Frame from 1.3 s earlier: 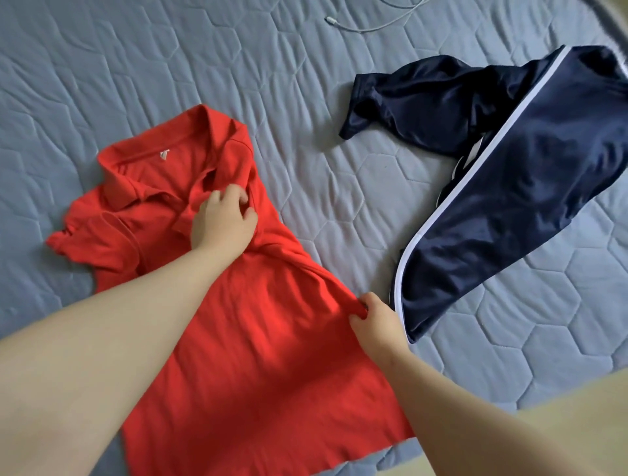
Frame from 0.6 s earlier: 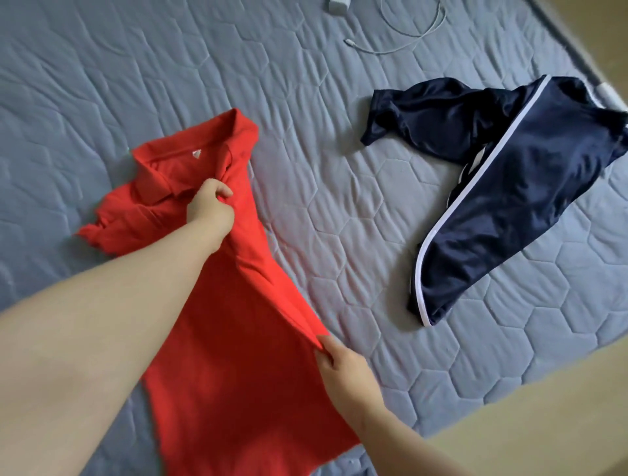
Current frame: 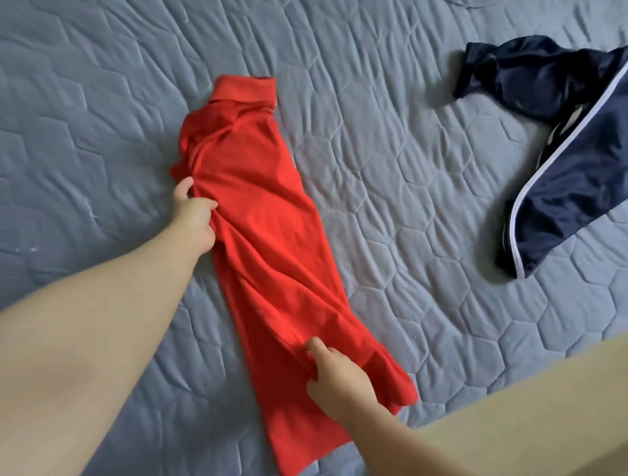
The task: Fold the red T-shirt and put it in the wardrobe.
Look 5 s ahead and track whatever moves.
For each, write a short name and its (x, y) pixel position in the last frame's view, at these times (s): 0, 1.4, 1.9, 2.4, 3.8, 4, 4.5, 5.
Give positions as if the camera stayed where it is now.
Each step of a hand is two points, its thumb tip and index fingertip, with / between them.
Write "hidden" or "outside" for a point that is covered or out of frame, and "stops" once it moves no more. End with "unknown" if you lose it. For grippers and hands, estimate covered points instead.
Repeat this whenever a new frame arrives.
red polo T-shirt: (280, 260) (279, 269) (281, 272) (288, 314) (271, 262) (273, 260) (274, 257) (277, 258)
left hand: (216, 206)/(192, 176) (269, 385)/(267, 383) (278, 413)/(255, 402) outside (242, 314)/(213, 310) (245, 303)/(233, 307) (220, 228)/(216, 219) (224, 218)/(218, 204)
right hand: (313, 374)/(304, 345) (380, 407)/(384, 405) (368, 409)/(373, 399) (379, 464)/(384, 470) (330, 292)/(350, 271) (314, 263)/(334, 252) (295, 182)/(306, 187) (296, 187)/(294, 174)

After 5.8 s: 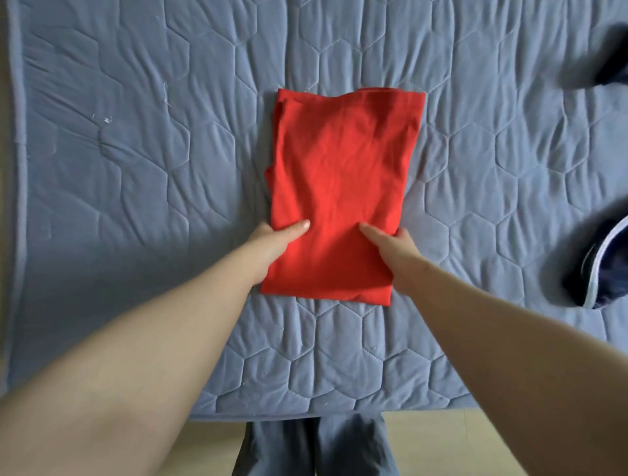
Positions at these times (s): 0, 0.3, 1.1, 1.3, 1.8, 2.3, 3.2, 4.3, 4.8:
red polo T-shirt: (339, 194) (336, 238) (348, 135) (338, 202) (333, 272) (332, 259) (305, 294) hidden hidden
left hand: (310, 222)/(291, 229) (307, 307)/(292, 301) (291, 140)/(279, 137) (284, 207)/(277, 213) (279, 257)/(275, 250) (320, 259)/(302, 223) (255, 260)/(252, 271) unknown
right hand: (357, 224)/(372, 228) (356, 300)/(359, 292) (415, 148)/(419, 152) (392, 223)/(399, 229) (381, 267)/(379, 260) (354, 251)/(395, 229) (364, 259)/(376, 274) unknown

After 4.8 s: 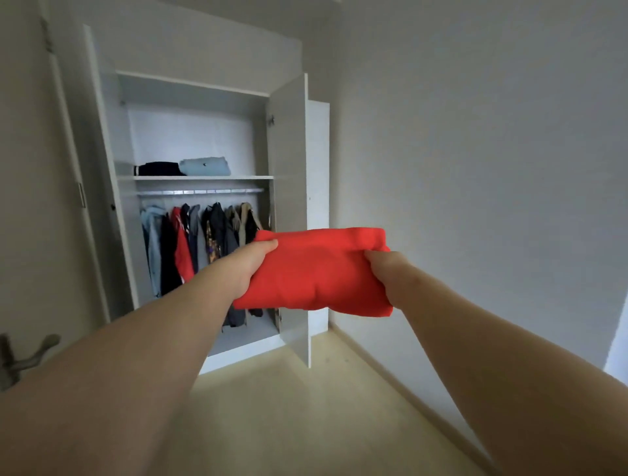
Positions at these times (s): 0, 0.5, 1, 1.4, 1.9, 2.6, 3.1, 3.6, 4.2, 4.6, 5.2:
red polo T-shirt: (318, 270) (255, 236) (237, 215) (216, 191) (218, 175) (240, 165) (245, 171) (241, 172) (233, 170) stops
left hand: (280, 240)/(279, 255) (230, 217)/(229, 226) (218, 200)/(216, 209) (199, 179)/(197, 187) (202, 167)/(203, 170) (227, 163)/(220, 155) (236, 165)/(231, 158) (224, 163)/(223, 163) (225, 164)/(223, 166) (226, 170)/(225, 166) (228, 167)/(227, 162)
right hand: (367, 249)/(365, 253) (287, 220)/(284, 225) (261, 202)/(260, 207) (236, 182)/(235, 185) (235, 170)/(234, 171) (251, 163)/(260, 161) (252, 161)/(253, 160) (241, 167)/(239, 168) (228, 170)/(226, 166) (228, 170)/(225, 170) (232, 166)/(231, 165)

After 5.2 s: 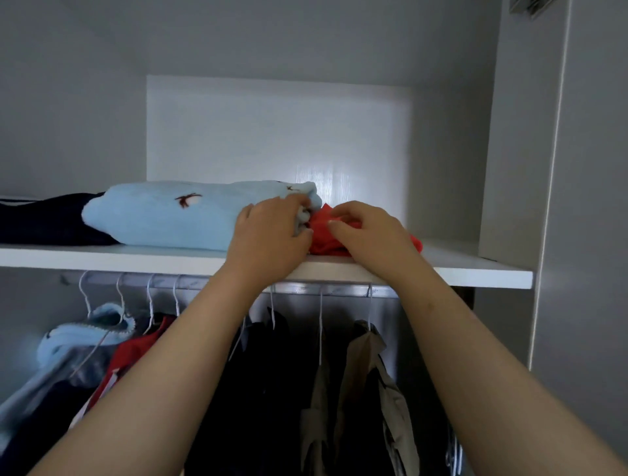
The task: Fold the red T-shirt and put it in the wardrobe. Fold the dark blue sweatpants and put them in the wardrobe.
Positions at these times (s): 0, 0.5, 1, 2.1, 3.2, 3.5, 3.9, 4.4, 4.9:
red polo T-shirt: (339, 234) (350, 240) (350, 240) hidden hidden hidden hidden hidden hidden
left hand: (308, 219)/(310, 196) (273, 289)/(277, 272) outside unknown
right hand: (325, 217)/(320, 214) (345, 306)/(330, 305) outside unknown

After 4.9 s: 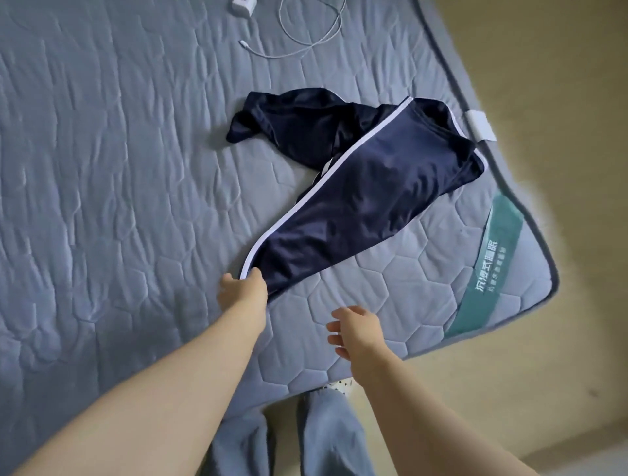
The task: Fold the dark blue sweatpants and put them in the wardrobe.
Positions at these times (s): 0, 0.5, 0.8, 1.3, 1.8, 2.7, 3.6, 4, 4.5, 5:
dark blue sweatpants with white stripes: (368, 182) (357, 194) (331, 205) (323, 213) (344, 204) (328, 234) (248, 219) (244, 226) (195, 234) outside
left hand: (253, 271)/(227, 274) (231, 301)/(234, 299) (154, 332)/(162, 327) (108, 309)/(125, 302) (192, 291)/(181, 283) (192, 317)/(209, 307) (163, 284)/(170, 272) (174, 307)/(188, 271) (46, 209)/(22, 185) unknown
right hand: (338, 315)/(332, 314) (317, 281)/(318, 280) (267, 270)/(315, 264) (200, 322)/(202, 300) (299, 277)/(326, 277) (292, 321)/(286, 320) (211, 302)/(240, 279) (216, 287)/(215, 273) (15, 148)/outside unknown

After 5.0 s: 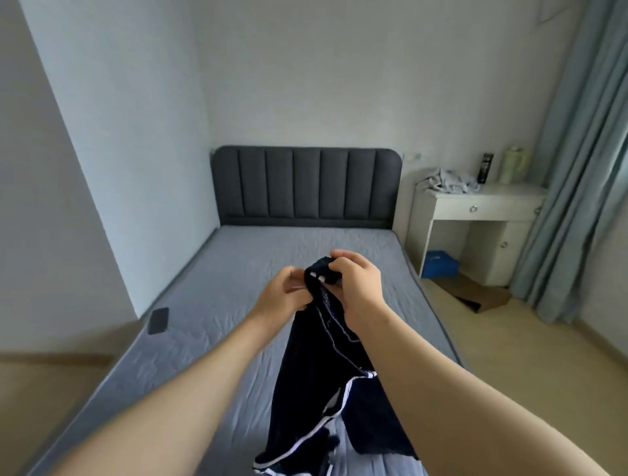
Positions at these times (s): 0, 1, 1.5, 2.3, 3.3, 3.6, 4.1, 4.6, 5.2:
dark blue sweatpants with white stripes: (324, 373) (298, 213) (300, 213) (277, 173) (268, 193) (265, 192) (253, 190) (246, 195) (279, 207)
left hand: (310, 296)/(313, 284) (234, 83)/(231, 79) (210, 141)/(205, 161) (154, 20)/outside (188, 63)/(189, 63) (194, 44)/(180, 42) (183, 37)/(159, 29) (162, 63)/(169, 62) (255, 81)/(252, 76)
right hand: (330, 268)/(326, 255) (318, 24)/(336, 10) (357, 20)/(366, 30) outside/(412, 12) (386, 38)/(388, 68) (336, 39)/(353, 47) (320, 84)/(340, 60) (344, 90)/(361, 82) (297, 104)/(299, 104)

